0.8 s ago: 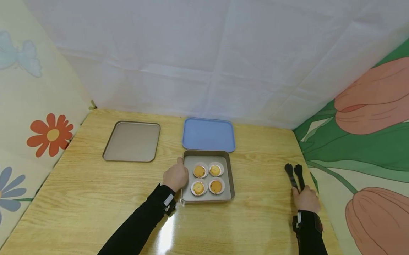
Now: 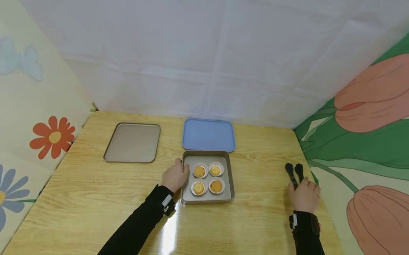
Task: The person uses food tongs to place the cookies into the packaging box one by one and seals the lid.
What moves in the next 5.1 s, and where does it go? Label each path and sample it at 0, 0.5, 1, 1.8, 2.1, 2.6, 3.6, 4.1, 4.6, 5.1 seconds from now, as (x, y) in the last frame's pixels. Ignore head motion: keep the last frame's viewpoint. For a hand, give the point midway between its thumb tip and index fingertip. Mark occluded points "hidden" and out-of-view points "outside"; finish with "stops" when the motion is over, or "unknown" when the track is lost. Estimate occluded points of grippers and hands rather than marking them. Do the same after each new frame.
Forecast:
square metal box lid: (133, 143) (133, 143) (133, 143) (133, 144) (134, 142) (150, 133) (229, 133) (231, 138) (224, 138) (217, 149)
left hand: (177, 164) (164, 154) (148, 150) (149, 154) (148, 151) (154, 140) (206, 155) (206, 158) (190, 137) (185, 151)
right hand: (295, 182) (271, 173) (259, 176) (255, 179) (253, 179) (252, 178) (227, 148) (230, 144) (239, 147) (233, 153)

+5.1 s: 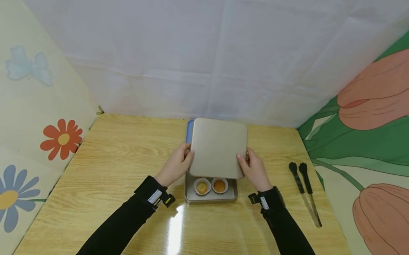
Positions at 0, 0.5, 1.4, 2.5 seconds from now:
square metal box lid: (219, 148) (213, 164) (211, 174) (211, 174)
left hand: (188, 151) (182, 167) (181, 179) (181, 178)
right hand: (235, 152) (229, 164) (226, 172) (227, 173)

